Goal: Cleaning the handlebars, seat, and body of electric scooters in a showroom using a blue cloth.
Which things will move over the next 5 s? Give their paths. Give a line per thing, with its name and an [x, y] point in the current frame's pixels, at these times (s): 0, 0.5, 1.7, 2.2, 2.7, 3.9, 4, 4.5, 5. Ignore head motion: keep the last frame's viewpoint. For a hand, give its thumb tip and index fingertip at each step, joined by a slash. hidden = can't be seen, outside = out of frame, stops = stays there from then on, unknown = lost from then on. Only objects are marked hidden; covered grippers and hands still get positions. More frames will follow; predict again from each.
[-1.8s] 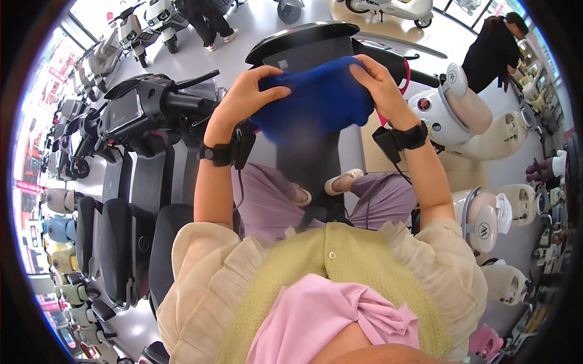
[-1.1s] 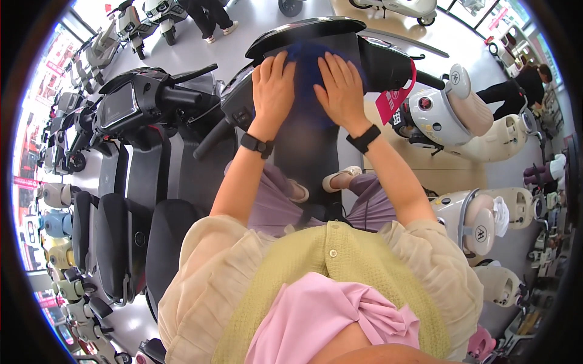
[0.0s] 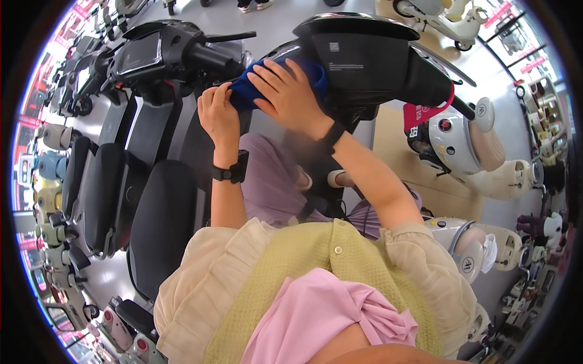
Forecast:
blue cloth: [273, 84] [259, 110] [362, 55] [390, 60] [389, 61] [438, 87] [439, 85] [433, 91] [448, 105]
left hand: [227, 90]/[229, 83] [209, 89]/[215, 84] [361, 80]/[357, 51] [405, 73]/[412, 50] [402, 81]/[407, 66] [443, 75]/[439, 64] [442, 73]/[439, 63] [413, 75]/[415, 59] [416, 77]/[420, 68]
right hand: [259, 100]/[252, 77] [307, 104]/[310, 94] [372, 75]/[384, 57] [423, 58]/[430, 64] [417, 88]/[424, 83] [442, 85]/[445, 87] [441, 86]/[443, 90] [455, 87]/[461, 82] [473, 102]/[481, 97]

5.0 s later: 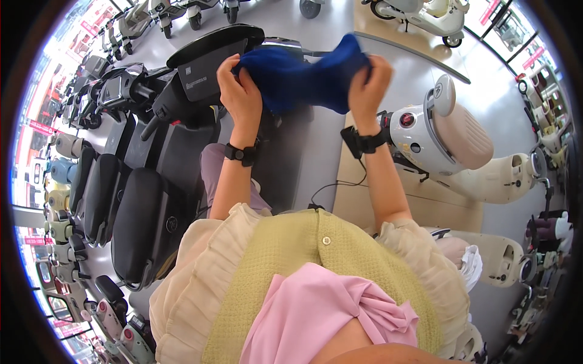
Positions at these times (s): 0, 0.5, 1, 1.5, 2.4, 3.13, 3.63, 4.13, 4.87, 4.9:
blue cloth: [303, 80] [298, 100] [300, 102] [303, 104] [201, 96] [196, 171] [231, 255] [218, 274] [230, 224] [228, 226]
left hand: [245, 68]/[240, 58] [259, 85]/[260, 72] [258, 95]/[255, 84] [256, 101]/[255, 88] [194, 107]/[171, 95] [196, 187]/[182, 176] [234, 263]/[216, 266] [219, 277]/[205, 280] [230, 226]/[214, 225] [225, 228]/[211, 230]
right hand: [360, 67]/[368, 56] [337, 82]/[337, 70] [338, 81]/[337, 74] [343, 86]/[342, 80] [212, 98]/[203, 82] [222, 160]/[210, 155] [230, 247]/[219, 238] [222, 270]/[206, 265] [233, 218]/[221, 211] [228, 219]/[218, 213]

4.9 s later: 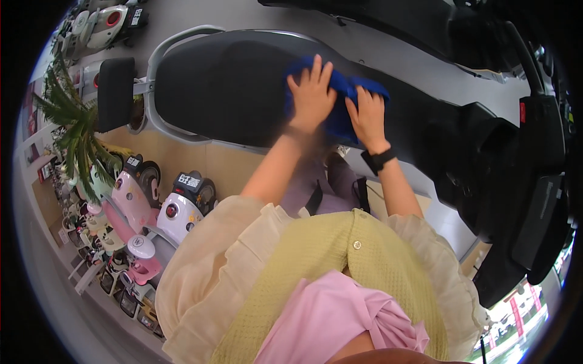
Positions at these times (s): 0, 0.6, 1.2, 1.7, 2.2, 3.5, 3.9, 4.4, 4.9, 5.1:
blue cloth: [337, 96] [289, 51] [185, 71] [212, 115] [310, 120] [381, 126] [377, 114] [370, 129] [393, 105] [383, 94]
left hand: [331, 87]/[329, 66] [279, 32]/[269, 28] [174, 71]/[159, 66] [209, 133]/[189, 128] [302, 129]/[307, 112] [366, 133]/[371, 118] [371, 117]/[369, 103] [358, 143]/[354, 128] [390, 103]/[390, 88] [376, 91]/[369, 77]
right hand: [348, 100]/[357, 84] [296, 40]/[313, 33] [181, 77]/[176, 57] [219, 139]/[203, 130] [338, 144]/[332, 127] [403, 133]/[409, 129] [375, 117]/[388, 111] [370, 143]/[377, 131] [403, 100]/[413, 93] [389, 85]/[396, 76]

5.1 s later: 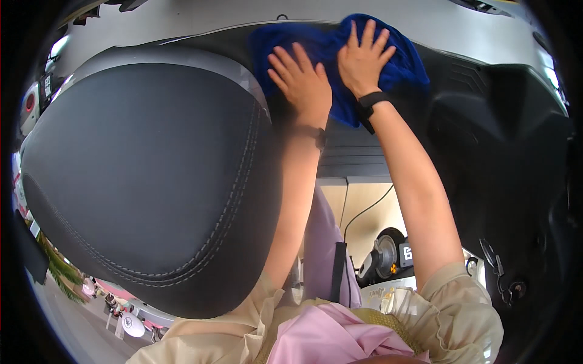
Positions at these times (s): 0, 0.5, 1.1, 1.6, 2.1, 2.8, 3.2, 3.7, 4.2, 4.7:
blue cloth: [335, 66] [294, 68] [348, 141] [386, 70] [379, 124] [501, 138] [427, 103] [496, 71] [414, 91] [495, 132]
left hand: [320, 64]/[295, 43] [307, 117]/[281, 105] [341, 154]/[333, 133] [390, 83]/[378, 52] [374, 158]/[384, 133] [481, 165]/[484, 140] [410, 138]/[420, 126] [483, 118]/[489, 104] [405, 131]/[405, 120] [481, 174]/[487, 163]
right hand: [344, 45]/[352, 23] [282, 87]/[269, 72] [360, 144]/[372, 127] [408, 50]/[427, 38] [392, 150]/[410, 139] [482, 149]/[504, 142] [422, 115]/[428, 103] [505, 91]/[512, 76] [437, 94]/[435, 89] [481, 158]/[493, 149]

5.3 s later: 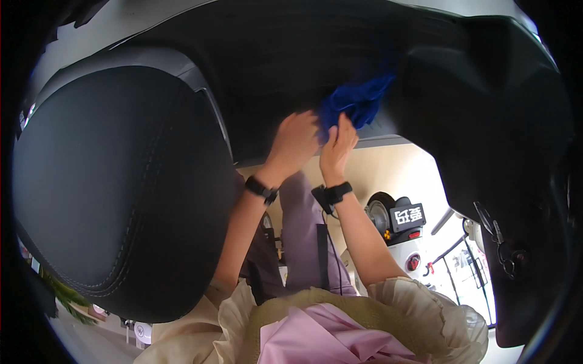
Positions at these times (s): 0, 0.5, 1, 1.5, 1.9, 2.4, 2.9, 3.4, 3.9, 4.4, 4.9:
blue cloth: [353, 103] [302, 139] [296, 91] [266, 65] [321, 163] [390, 97] [343, 103] [303, 37] [193, 25] [276, 19] [374, 60]
left hand: [313, 139]/[317, 129] [263, 157]/[256, 135] [276, 122]/[271, 101] [266, 123]/[252, 105] [300, 180]/[307, 174] [372, 123]/[386, 107] [324, 129]/[327, 120] [284, 56]/[278, 52] [267, 67]/[238, 53] [295, 63]/[264, 37] [356, 79]/[364, 64]
right hand: [333, 127]/[340, 114] [351, 106]/[347, 94] [287, 103]/[298, 75] [264, 97]/[254, 74] [321, 172]/[328, 168] [402, 120]/[415, 117] [347, 128]/[359, 120] [314, 18]/[318, 8] [143, 36]/[138, 36] [284, 10]/outside [390, 73]/[398, 58]

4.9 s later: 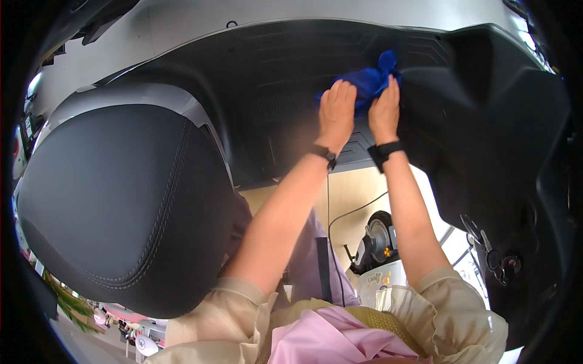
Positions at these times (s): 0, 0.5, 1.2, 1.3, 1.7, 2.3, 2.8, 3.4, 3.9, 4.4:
blue cloth: [364, 84] [288, 166] [350, 156] [352, 154] [285, 169] [311, 191] [331, 173] [290, 146] [304, 143] [321, 148]
left hand: [348, 104]/[354, 89] [262, 190]/[259, 178] [328, 166]/[334, 154] [335, 162]/[343, 150] [264, 177]/[271, 162] [283, 216]/[283, 207] [287, 183]/[301, 171] [281, 143]/[286, 128] [285, 157]/[286, 143] [332, 172]/[335, 157]
right hand: [380, 95]/[388, 80] [294, 179]/[295, 161] [364, 161]/[371, 157] [365, 154]/[370, 152] [289, 169]/[285, 168] [328, 197]/[335, 191] [355, 178]/[355, 162] [297, 147]/[298, 140] [308, 142]/[299, 133] [320, 131]/[319, 123]

